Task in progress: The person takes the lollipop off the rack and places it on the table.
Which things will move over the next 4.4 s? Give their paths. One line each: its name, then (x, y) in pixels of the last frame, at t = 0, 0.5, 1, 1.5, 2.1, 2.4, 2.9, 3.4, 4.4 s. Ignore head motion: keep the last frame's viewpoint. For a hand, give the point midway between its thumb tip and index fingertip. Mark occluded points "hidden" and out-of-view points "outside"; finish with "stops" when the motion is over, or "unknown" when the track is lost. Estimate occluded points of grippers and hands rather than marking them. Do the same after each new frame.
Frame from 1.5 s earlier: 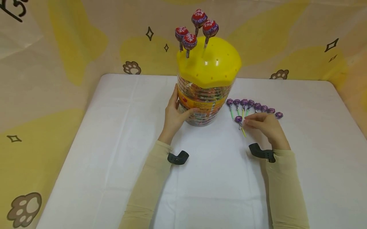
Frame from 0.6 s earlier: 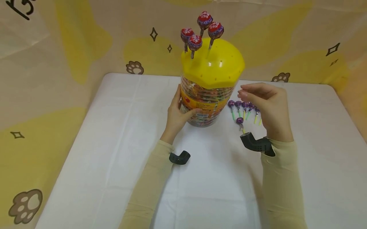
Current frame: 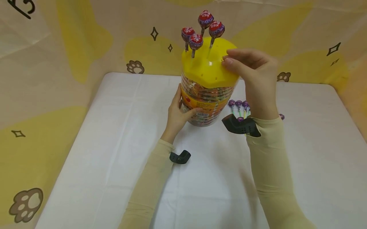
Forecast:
red and purple wrapped lollipop: (216, 31) (213, 31) (213, 31) (218, 25) (237, 36) (247, 55) (250, 84) (255, 103) (248, 122)
right hand: (226, 55) (211, 42) (208, 41) (211, 36) (228, 47) (237, 63) (243, 90) (250, 109) (249, 127)

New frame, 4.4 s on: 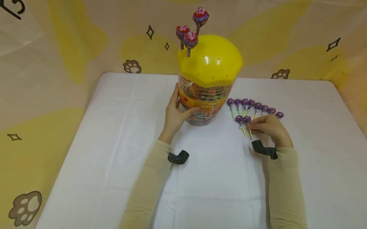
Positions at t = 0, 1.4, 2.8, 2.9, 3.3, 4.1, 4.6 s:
right hand: (248, 126) (250, 124) (230, 47) (226, 44) (210, 36) (196, 29) (195, 27)

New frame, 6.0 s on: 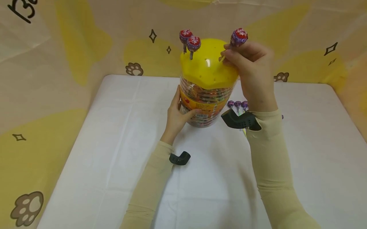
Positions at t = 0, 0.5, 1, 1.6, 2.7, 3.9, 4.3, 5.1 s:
red and purple wrapped lollipop: (239, 39) (256, 63) (264, 87) (265, 111) (256, 123) (253, 122) stops
right hand: (223, 49) (242, 71) (253, 95) (259, 119) (256, 129) (254, 128) (254, 128) (255, 120)

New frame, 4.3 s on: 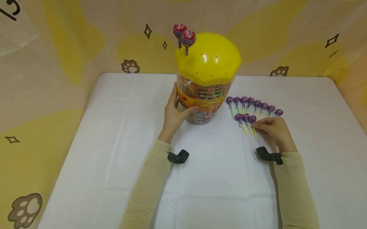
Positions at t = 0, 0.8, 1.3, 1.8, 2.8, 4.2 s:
red and purple wrapped lollipop: (188, 40) (188, 40) (188, 40) (188, 40) (188, 40) (199, 34)
right hand: (253, 124) (255, 117) (251, 104) (236, 87) (195, 53) (187, 46)

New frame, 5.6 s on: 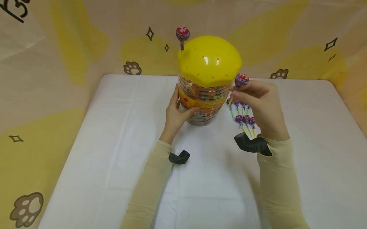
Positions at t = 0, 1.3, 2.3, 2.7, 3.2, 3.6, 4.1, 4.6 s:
red and purple wrapped lollipop: (241, 81) (269, 113) (261, 125) stops
right hand: (231, 91) (263, 123) (260, 131) (259, 131) (260, 129) (261, 128) (262, 123) (259, 106)

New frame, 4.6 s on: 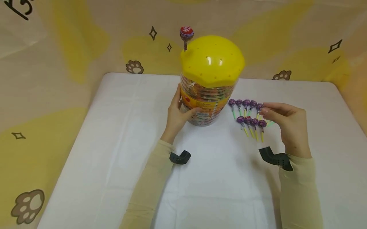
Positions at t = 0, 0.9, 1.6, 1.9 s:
right hand: (262, 107) (227, 60) (192, 35) (187, 34)

